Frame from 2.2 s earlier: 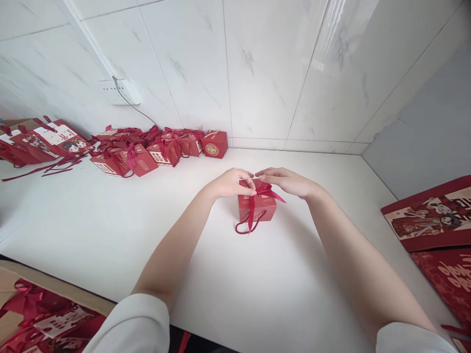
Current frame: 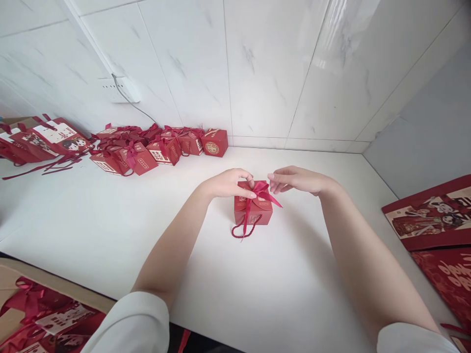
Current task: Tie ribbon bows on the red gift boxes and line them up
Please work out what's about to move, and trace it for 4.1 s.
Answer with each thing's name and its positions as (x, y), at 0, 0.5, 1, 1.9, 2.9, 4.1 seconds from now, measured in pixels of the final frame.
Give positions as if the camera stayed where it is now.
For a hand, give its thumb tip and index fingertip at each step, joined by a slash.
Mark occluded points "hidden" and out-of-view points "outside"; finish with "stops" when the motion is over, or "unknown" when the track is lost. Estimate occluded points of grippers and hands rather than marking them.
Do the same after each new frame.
red gift box with ribbon bow: (252, 205) (248, 203) (248, 202) (246, 198) (249, 191) (250, 183)
left hand: (259, 198)/(255, 192) (253, 194)/(250, 193) (251, 186)/(247, 184) (244, 185)/(234, 191) (244, 174)/(240, 185) (245, 169)/(249, 175)
right hand: (268, 181)/(272, 190) (271, 201)/(280, 204) (270, 185)/(274, 194) (255, 182)/(261, 192) (267, 165)/(264, 170) (244, 206)/(230, 202)

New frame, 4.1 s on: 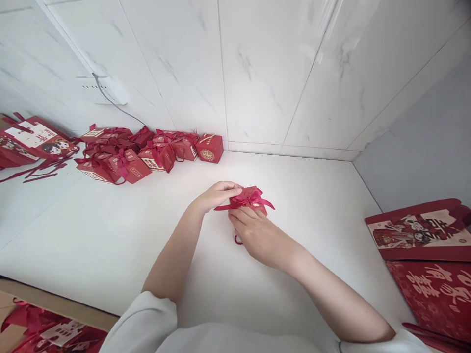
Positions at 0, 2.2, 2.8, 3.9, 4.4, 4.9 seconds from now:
red gift box with ribbon bow: (249, 203) (248, 212) stops
left hand: (244, 190)/(247, 193) (254, 208)/(237, 205) (252, 209)/(241, 206) (249, 203)/(240, 210) (248, 204)/(242, 210) (246, 199)/(243, 206)

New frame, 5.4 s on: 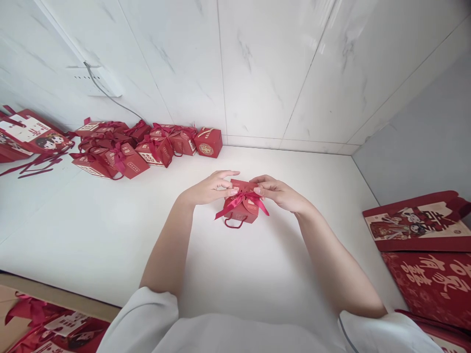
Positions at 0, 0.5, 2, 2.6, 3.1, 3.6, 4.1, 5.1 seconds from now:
left hand: (239, 192)/(234, 202) (237, 198)/(229, 206) (246, 200)/(243, 202) (244, 203)/(243, 203) (243, 191)/(241, 190) (250, 203)/(242, 202) (251, 205)/(243, 203) (230, 221)/(242, 180)
right hand: (257, 189)/(255, 200) (255, 191)/(261, 203) (265, 218)/(269, 228) (263, 223)/(264, 233) (273, 187)/(271, 195) (265, 215)/(276, 224) (268, 228)/(280, 235) (266, 207)/(255, 185)

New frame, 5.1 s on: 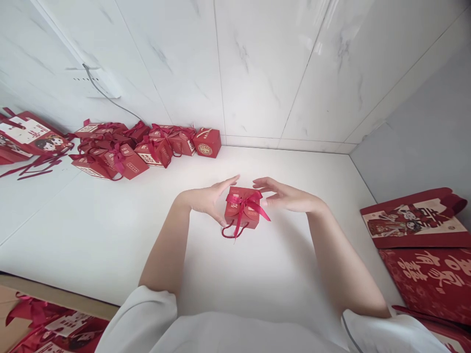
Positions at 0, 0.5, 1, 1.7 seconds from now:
red gift box with ribbon bow: (243, 208) (251, 184) (248, 182) (252, 188)
left hand: (229, 220)/(240, 179) (242, 205)/(241, 177) (240, 198)/(244, 179) (242, 206)/(243, 179)
right hand: (264, 205)/(254, 184) (265, 200)/(255, 180) (266, 197)/(266, 167) (261, 202)/(258, 177)

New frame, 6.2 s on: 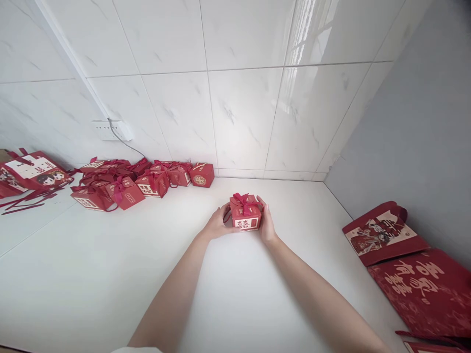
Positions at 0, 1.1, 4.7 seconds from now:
left hand: (240, 230)/(233, 202) (229, 206)/(232, 204) unknown
right hand: (267, 205)/(258, 196) (249, 209)/(255, 193) (266, 206)/(263, 196)

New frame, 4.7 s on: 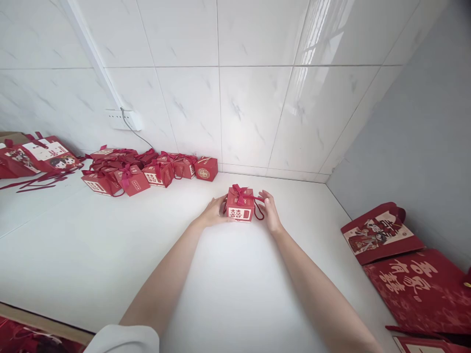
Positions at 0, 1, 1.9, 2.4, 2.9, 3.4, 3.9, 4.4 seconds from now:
right hand: (267, 199)/(264, 191) (251, 206)/(257, 190) (246, 210)/(247, 197) (263, 198)/(259, 196) unknown

